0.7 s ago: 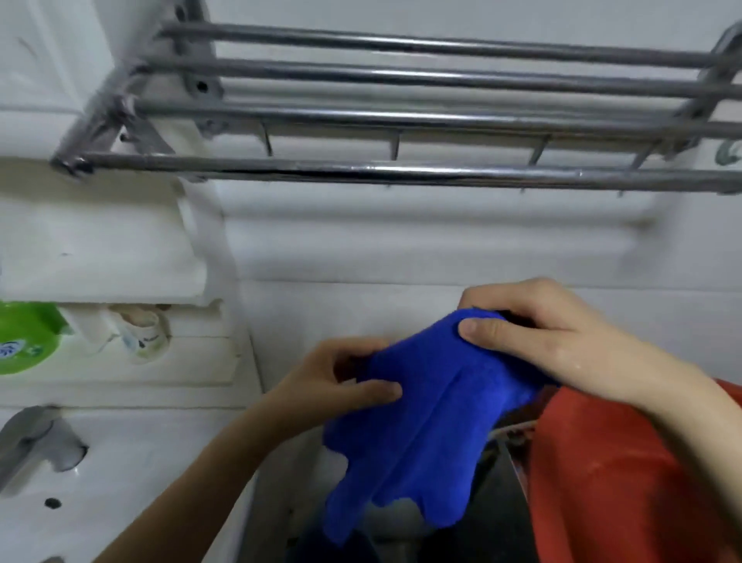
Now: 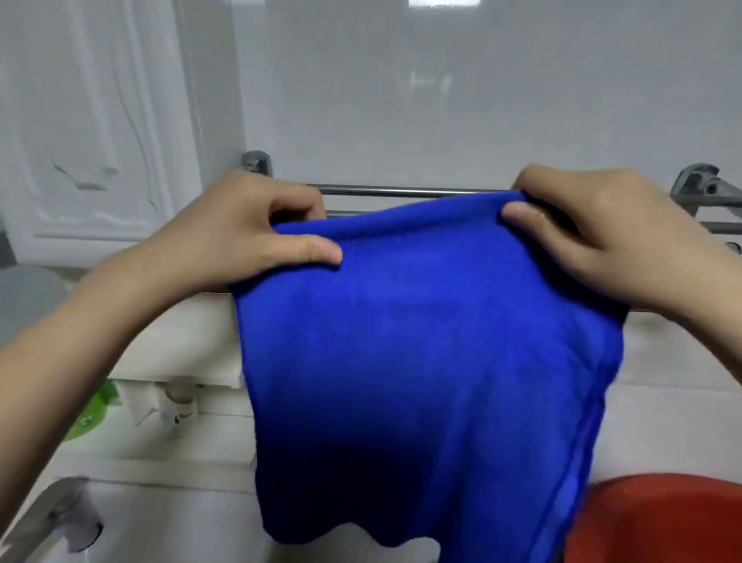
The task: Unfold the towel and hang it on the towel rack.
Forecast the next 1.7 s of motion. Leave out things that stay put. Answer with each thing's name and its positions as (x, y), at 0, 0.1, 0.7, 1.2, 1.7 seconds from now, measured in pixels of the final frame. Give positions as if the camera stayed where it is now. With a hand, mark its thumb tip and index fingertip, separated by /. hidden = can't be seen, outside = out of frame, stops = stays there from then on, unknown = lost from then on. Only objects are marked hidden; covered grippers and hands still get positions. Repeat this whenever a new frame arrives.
blue towel: (427, 371) (422, 379) (416, 395) (409, 367) (413, 375)
left hand: (348, 257)/(313, 246) (350, 265)/(319, 252) (313, 282)/(320, 282) (318, 268)/(328, 245) (299, 265)/(296, 263)
right hand: (509, 209)/(538, 222) (485, 226)/(514, 232) (514, 285)/(510, 302) (501, 277)/(503, 268) (515, 275)/(513, 281)

